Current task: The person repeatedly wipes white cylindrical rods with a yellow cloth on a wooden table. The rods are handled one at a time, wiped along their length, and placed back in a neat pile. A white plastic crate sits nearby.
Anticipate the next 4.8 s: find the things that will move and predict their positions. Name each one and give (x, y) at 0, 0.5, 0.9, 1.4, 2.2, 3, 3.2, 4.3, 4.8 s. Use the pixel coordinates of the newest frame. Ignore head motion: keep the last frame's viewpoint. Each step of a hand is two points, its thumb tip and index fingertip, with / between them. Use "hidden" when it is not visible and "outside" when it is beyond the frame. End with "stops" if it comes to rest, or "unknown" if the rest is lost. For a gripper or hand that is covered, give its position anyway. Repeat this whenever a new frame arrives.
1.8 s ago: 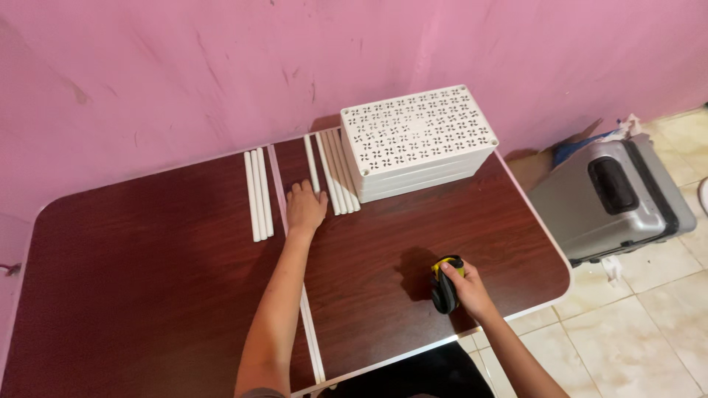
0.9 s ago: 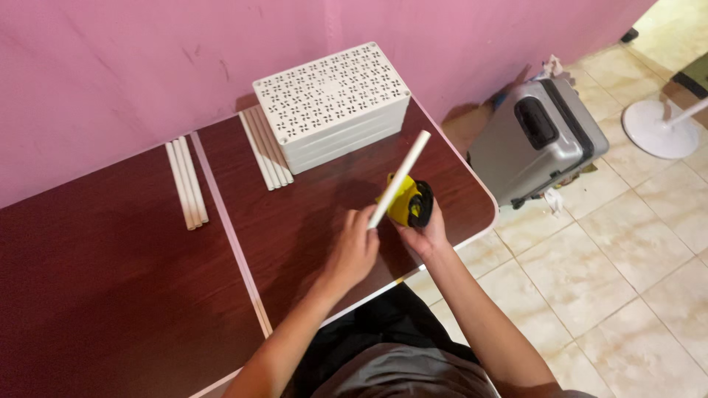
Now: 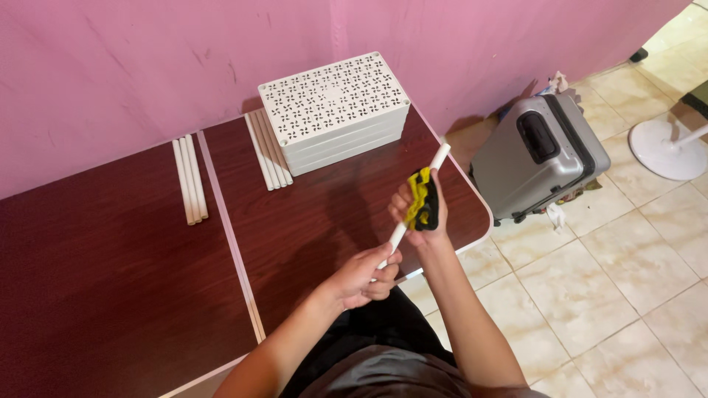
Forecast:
yellow and black cloth: (423, 200) (465, 170) (593, 153) (380, 227) (409, 191) (476, 193) (405, 200) (352, 225) (376, 230)
white cylindrical rod: (409, 214) (418, 221) (352, 239) (396, 224) (373, 231) (362, 208) (414, 197) (358, 221) (334, 251)
left hand: (386, 245)/(388, 262) (388, 263)/(385, 280) (334, 281)/(322, 290) (372, 233)/(365, 255) (344, 251)/(342, 278) (334, 262)/(337, 271) (388, 244)/(379, 252) (324, 251)/(311, 261) (295, 281)/(280, 287)
right hand: (437, 169)/(419, 192) (489, 139)/(467, 168) (643, 137)/(604, 129) (385, 245)/(379, 212) (406, 186)/(409, 176) (510, 174)/(476, 162) (440, 182)/(406, 175) (352, 224)/(359, 217) (372, 243)/(377, 225)

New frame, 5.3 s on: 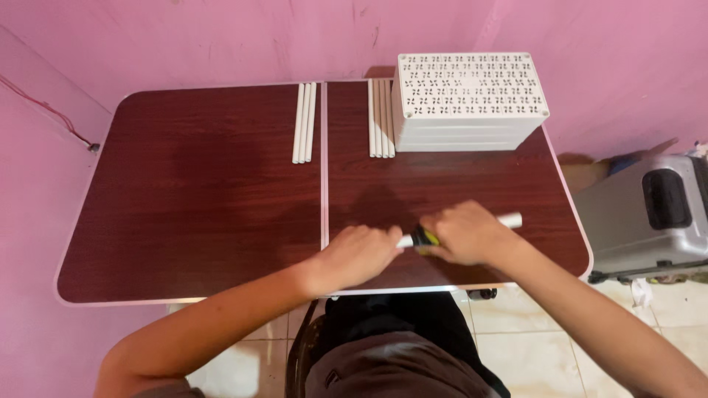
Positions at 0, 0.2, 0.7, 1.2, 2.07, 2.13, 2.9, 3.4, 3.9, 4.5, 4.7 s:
yellow and black cloth: (426, 237) (434, 212) (501, 188) (607, 208) (505, 186) (513, 181) (457, 169) (430, 163) (400, 179) (396, 193) (400, 197)
white cylindrical rod: (442, 233) (451, 205) (445, 219) (365, 206) (488, 199) (484, 202) (305, 205) (269, 126) (286, 126) stops
left hand: (400, 249)/(386, 249) (424, 226)/(417, 244) (392, 244)/(385, 257) (337, 234)/(338, 251) (446, 236)/(444, 249) (442, 237)/(441, 251) (302, 260)/(312, 265) (269, 155)/(266, 153) (286, 151)/(277, 145) (290, 148)/(288, 143) (291, 147)/(288, 142)
right hand: (423, 249)/(438, 234) (430, 206)/(435, 200) (500, 183)/(504, 177) (606, 188)/(599, 188) (534, 151)/(509, 174) (540, 148)/(514, 170) (612, 70)/(582, 74) (434, 139)/(427, 144) (397, 158)/(394, 167) (394, 174)/(391, 183) (398, 178)/(394, 188)

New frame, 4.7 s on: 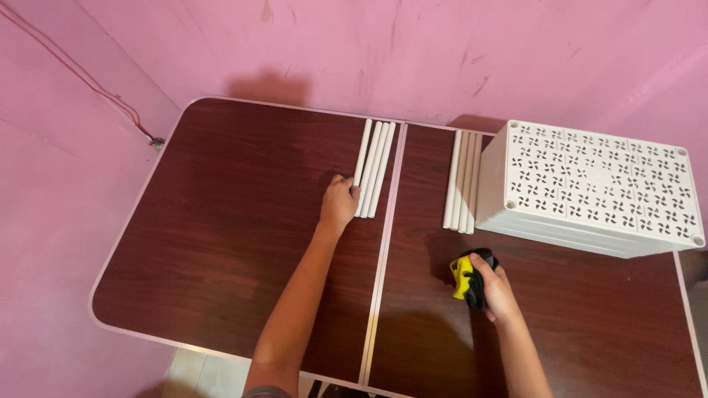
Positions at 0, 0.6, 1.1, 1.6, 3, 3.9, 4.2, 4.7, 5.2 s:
yellow and black cloth: (472, 276) (479, 283) (510, 290) (569, 323) outside outside outside outside (543, 391)
white cylindrical rod: (452, 179) (452, 179) (452, 179) (447, 179) outside outside outside outside (550, 388)
left hand: (356, 187)/(353, 180) (357, 186)/(354, 179) (430, 192)/(426, 178) (441, 199)/(436, 190) outside outside/(504, 390) outside outside outside
right hand: (475, 255)/(466, 262) (482, 260)/(472, 267) (552, 295)/(514, 273) (595, 343)/(569, 315) outside outside outside outside/(521, 388) (547, 388)/(551, 379)

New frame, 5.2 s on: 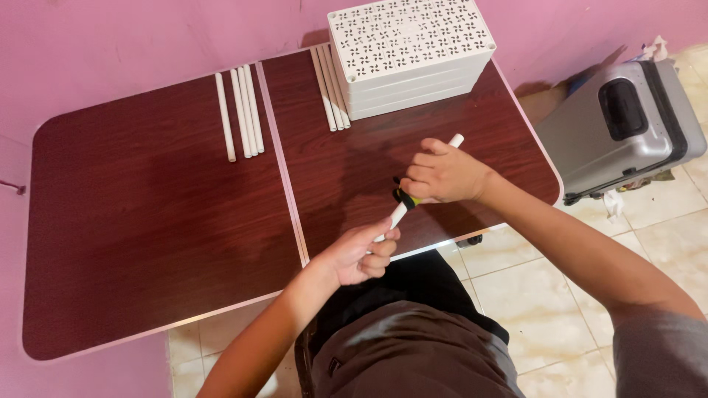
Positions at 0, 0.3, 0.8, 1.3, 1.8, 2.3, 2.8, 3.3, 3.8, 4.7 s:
yellow and black cloth: (406, 197) (422, 190) (437, 204) (434, 221) (425, 220) (387, 234) (415, 207) (420, 225) (379, 233) (369, 220)
white cylindrical rod: (414, 195) (402, 216) (400, 222) (399, 225) (398, 227) (406, 225) (394, 222) (383, 235) (387, 225) (382, 213)
left hand: (387, 219)/(386, 239) (375, 238)/(371, 259) (361, 253)/(348, 264) (357, 248)/(337, 242) (364, 248)/(343, 243) (384, 244)/(367, 240) (372, 243)/(367, 256) (351, 258)/(334, 266) (366, 246)/(351, 248) (361, 230)/(356, 245)
right hand: (409, 194)/(406, 184) (420, 189)/(421, 177) (439, 213)/(442, 196) (434, 228)/(444, 211) (423, 230)/(433, 213) (390, 245)/(395, 227) (414, 211)/(412, 196) (417, 235)/(423, 218) (381, 241)/(383, 225) (382, 230)/(362, 209)

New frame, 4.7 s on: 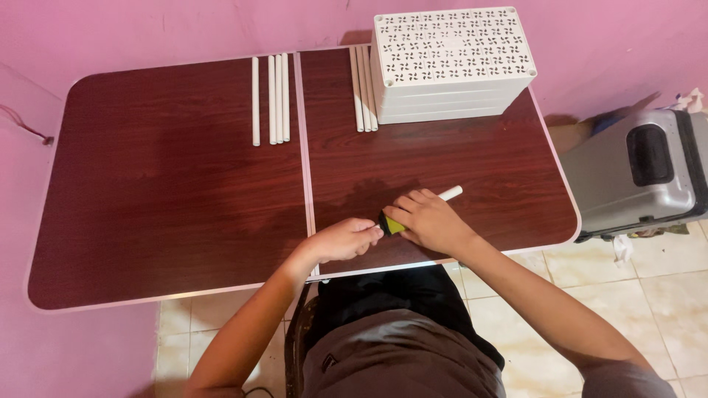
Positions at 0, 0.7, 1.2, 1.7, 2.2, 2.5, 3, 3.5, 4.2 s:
yellow and black cloth: (391, 223) (428, 216) (434, 207) (412, 221) (425, 240) (463, 217) (467, 213) (450, 217) (465, 198)
white cylindrical rod: (404, 218) (407, 222) (405, 217) (409, 222) (430, 237) (433, 223) (411, 233) (423, 237) (413, 223)
left hand: (380, 232)/(374, 246) (390, 240)/(376, 234) (374, 243)/(367, 250) (379, 238)/(375, 251) (401, 252)/(386, 244) (393, 243)/(376, 236) (375, 259)/(361, 265) (392, 265)/(388, 279) (383, 250)/(372, 260)
right hand: (402, 235)/(385, 212) (428, 227)/(431, 206) (436, 216)/(440, 200) (411, 222)/(420, 214) (425, 247)/(436, 236) (460, 225)/(469, 211) (472, 207)/(468, 197) (457, 212)/(450, 203) (470, 196)/(467, 190)

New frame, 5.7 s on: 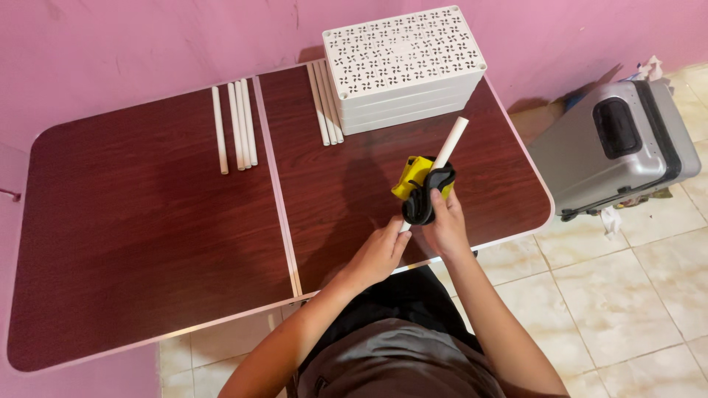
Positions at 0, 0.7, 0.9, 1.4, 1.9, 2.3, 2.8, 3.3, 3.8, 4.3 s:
yellow and black cloth: (423, 188) (399, 196) (403, 203) (396, 227) (398, 229) (391, 245) (391, 232) (427, 260) (370, 245) (379, 212)
white cylindrical rod: (429, 185) (409, 184) (413, 191) (408, 223) (402, 233) (398, 241) (372, 242) (371, 262) (376, 238) (366, 230)
left hand: (409, 234)/(408, 221) (397, 238)/(398, 227) (396, 243)/(396, 239) (380, 225)/(385, 192) (380, 236)/(378, 219) (380, 254)/(369, 237) (348, 262)/(345, 260) (331, 277)/(329, 271) (343, 254)/(343, 250) (360, 239)/(359, 250)
right hand: (438, 189)/(428, 174) (408, 196)/(400, 178) (405, 198)/(400, 179) (389, 236)/(394, 212) (399, 241)/(393, 204) (387, 255)/(398, 239) (395, 245)/(395, 222) (414, 273)/(433, 254) (364, 252)/(375, 234) (379, 209)/(380, 199)

